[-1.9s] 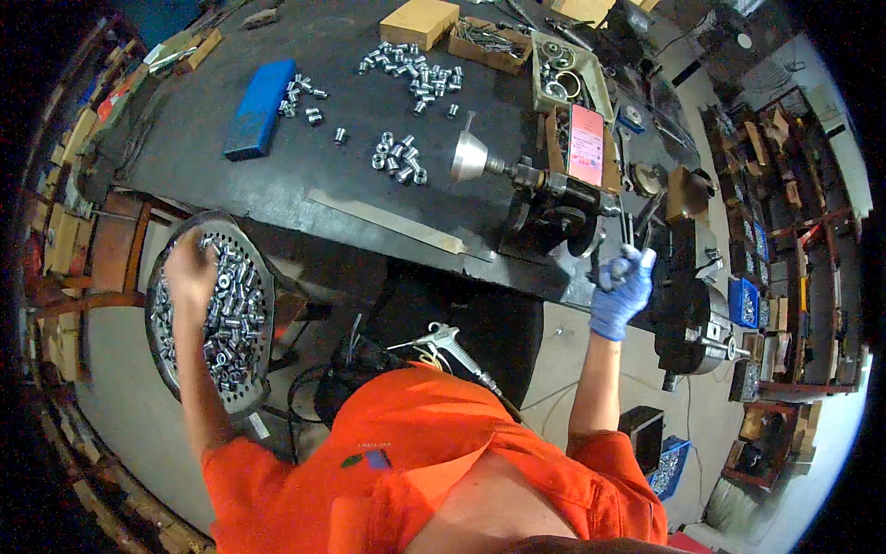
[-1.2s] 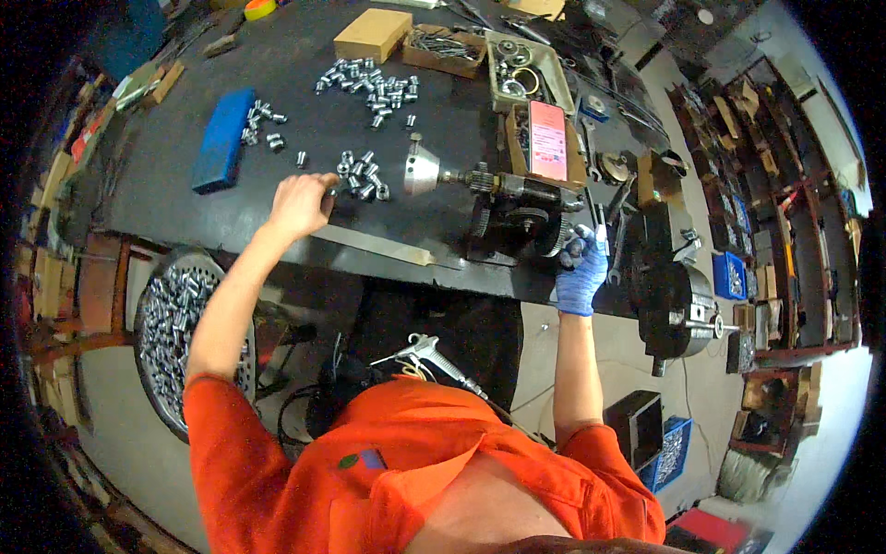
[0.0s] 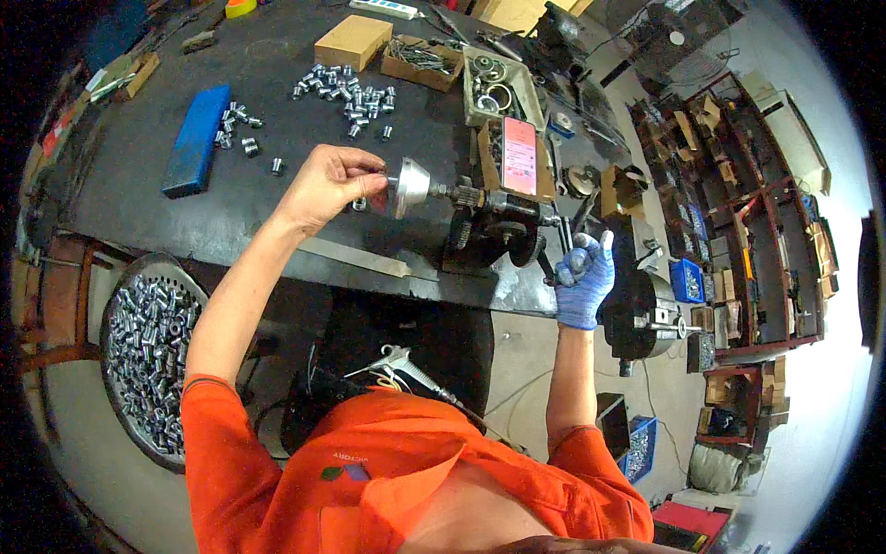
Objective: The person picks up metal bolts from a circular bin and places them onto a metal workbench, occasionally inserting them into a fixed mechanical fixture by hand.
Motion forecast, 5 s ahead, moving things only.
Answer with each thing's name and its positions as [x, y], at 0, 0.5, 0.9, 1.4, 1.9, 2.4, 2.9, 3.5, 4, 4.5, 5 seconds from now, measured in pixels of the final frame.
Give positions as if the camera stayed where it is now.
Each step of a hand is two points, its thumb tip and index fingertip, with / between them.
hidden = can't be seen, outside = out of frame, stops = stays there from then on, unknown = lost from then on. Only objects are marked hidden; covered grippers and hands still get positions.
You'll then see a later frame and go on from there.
hand crank of fixture: [569, 260] [578, 252] [566, 192] [553, 257] [571, 258] [583, 214] [545, 225] [555, 258] [546, 240] [550, 249] [548, 257]
short silver bolt: [390, 181] [390, 180] [388, 179] [398, 178] [397, 172] [391, 173] [391, 172] [277, 194] hidden hidden hidden
short silver bolt: hidden hidden hidden hidden hidden hidden hidden hidden hidden [331, 180] [394, 177]
left hand: [384, 180]/[387, 171] [386, 183]/[389, 168] [383, 175]/[390, 168] [392, 168]/[397, 178] [392, 154]/[394, 178] [388, 155]/[386, 183] [389, 151]/[389, 187] [266, 174]/[271, 202] [230, 227]/[220, 218] [333, 183]/[333, 177] [387, 178]/[393, 170]
right hand: [612, 239]/[581, 239] [621, 228]/[589, 230] [599, 165]/[574, 173] [583, 233]/[564, 247] [607, 235]/[583, 243] [626, 190]/[601, 195] [566, 212]/[551, 222] [587, 239]/[569, 248] [569, 220]/[554, 229] [572, 230]/[555, 240] [580, 239]/[560, 245]

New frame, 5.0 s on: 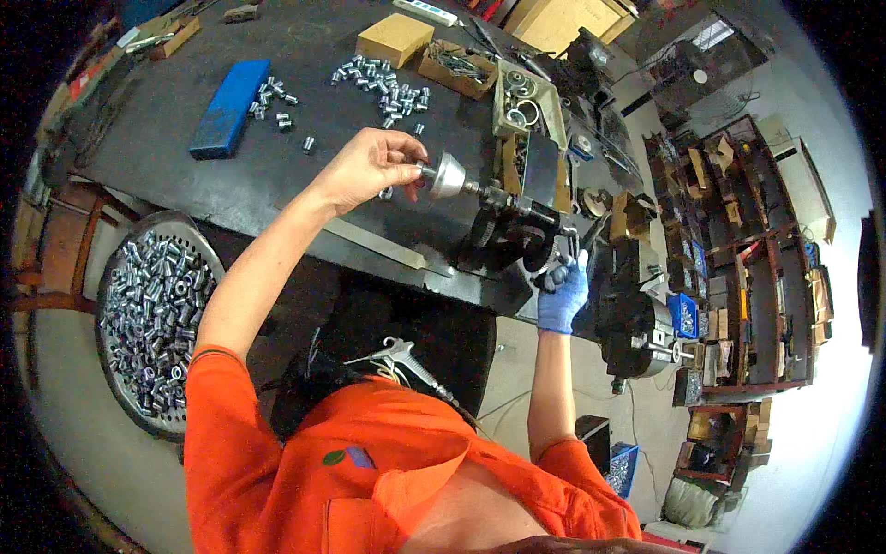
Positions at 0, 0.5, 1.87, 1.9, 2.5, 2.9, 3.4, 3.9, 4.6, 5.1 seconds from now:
hand crank of fixture: [556, 270] [584, 213] [560, 267] [559, 253] [582, 281] [558, 273] [556, 270] [593, 261] [598, 235] [562, 228]
short silver bolt: [426, 172] [425, 172] [402, 167] [390, 167] hidden hidden hidden hidden hidden hidden
short silver bolt: hidden hidden hidden hidden [361, 177] [354, 167] [427, 172] stops
left hand: [420, 172]/[426, 165] [420, 177]/[426, 161] [399, 158]/[393, 176] [381, 159]/[377, 176] [297, 205]/[304, 184] [345, 185]/[346, 174] [420, 173]/[428, 165] [423, 174]/[429, 167] [418, 173]/[423, 169] [418, 176]/[424, 160]
right hand: [589, 256]/[569, 260] [620, 191]/[597, 195] [586, 251]/[567, 252] [584, 240]/[566, 241] [622, 270]/[594, 268] [587, 259]/[567, 259] [588, 257]/[567, 259] [641, 243]/[609, 243] [636, 204]/[612, 208] [580, 213]/[565, 216]

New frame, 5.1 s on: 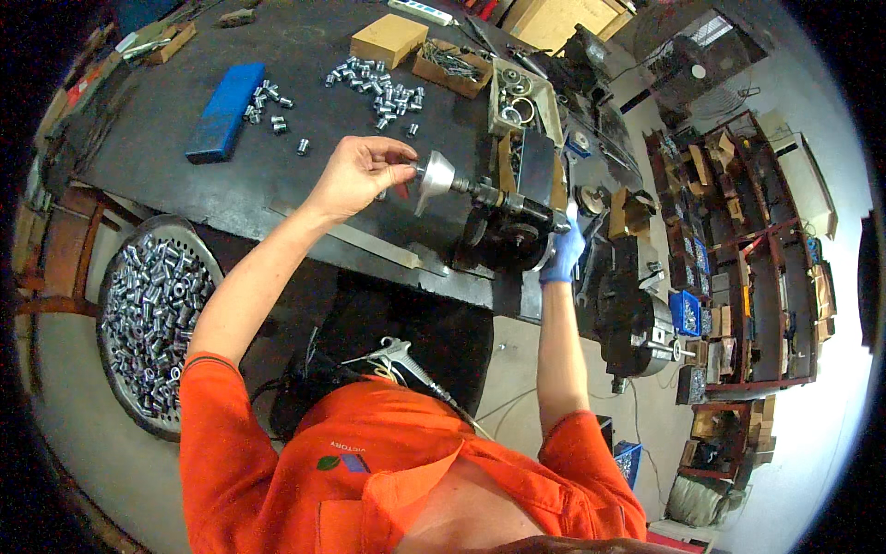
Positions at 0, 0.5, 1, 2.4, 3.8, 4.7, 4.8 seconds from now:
hand crank of fixture: [559, 226] [597, 224] [554, 263] [585, 269] [584, 210] [584, 272] [577, 277]
left hand: [410, 175]/[416, 159] [415, 177]/[421, 161] [418, 157]/[407, 187] [326, 190]/[327, 172] [410, 180]/[418, 162] [414, 155]/[403, 186] [415, 154]/[403, 186]
right hand: [576, 210]/[562, 214] [639, 202]/[614, 205] [586, 244]/[566, 250] [632, 258]/[601, 254] [623, 184]/[599, 191] [637, 250]/[608, 248] [622, 260]/[594, 258]

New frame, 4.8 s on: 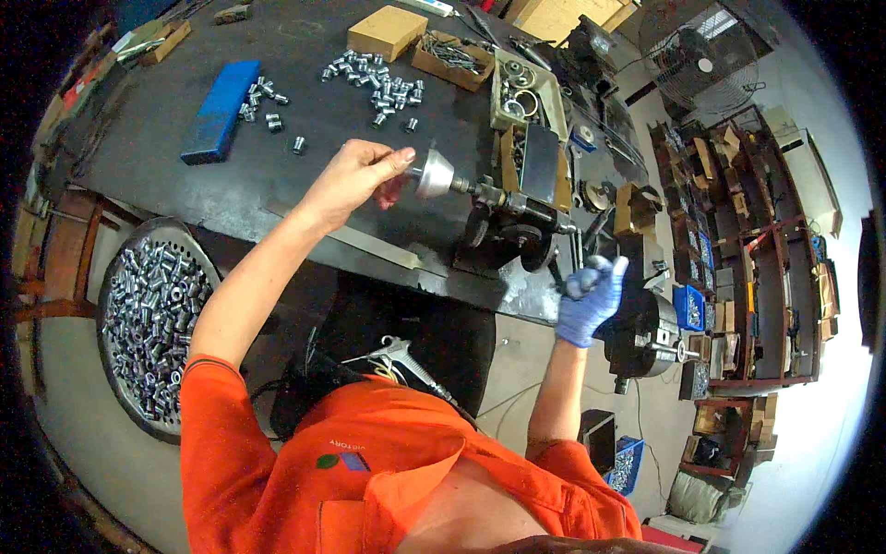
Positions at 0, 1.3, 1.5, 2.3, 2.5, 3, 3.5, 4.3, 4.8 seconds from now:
hand crank of fixture: [581, 276] [557, 255] [555, 259] [566, 275] [567, 276] [599, 210] [567, 273] [592, 269] [554, 246]
short silver bolt: hidden [351, 166] [387, 173] [412, 164] [413, 168] [408, 167] [412, 168] [404, 167] hidden
left hand: [413, 151]/[401, 184] [352, 174]/[351, 163] [377, 170]/[383, 163] [406, 161]/[412, 157] [406, 166]/[412, 161] [403, 173]/[410, 157] [406, 173]/[412, 155] [392, 162]/[394, 157] [355, 176]/[353, 155]
right hand: [628, 259]/[599, 257] [586, 240]/[563, 246] [585, 242]/[564, 247] [598, 260]/[575, 262] [600, 259]/[576, 264] [635, 189]/[610, 196] [598, 251]/[574, 256] [635, 252]/[610, 249] [578, 226]/[564, 229]

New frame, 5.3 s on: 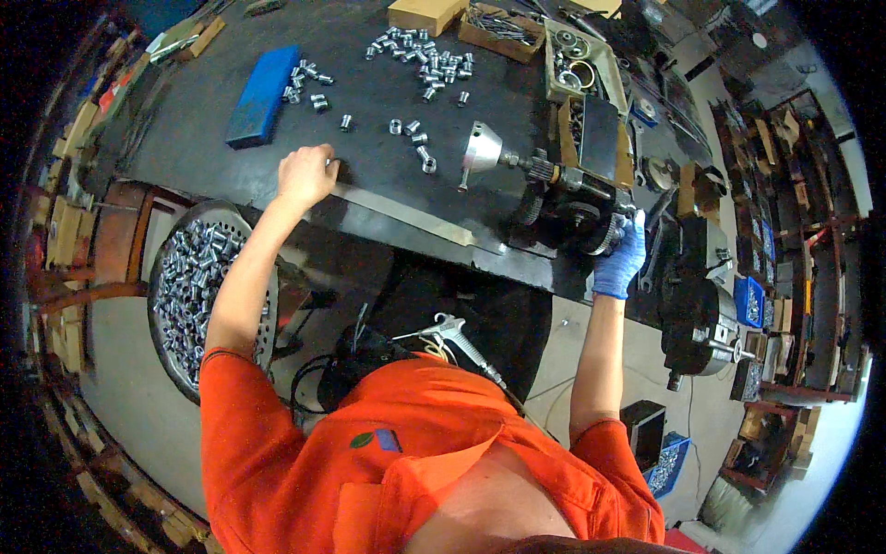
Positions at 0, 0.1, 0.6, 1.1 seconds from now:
short silver bolt: [334, 161] [314, 164] [205, 237] hidden
left hand: [334, 163]/[326, 159] [311, 163]/[304, 159] [216, 237]/[207, 237] [348, 128]/[338, 125]

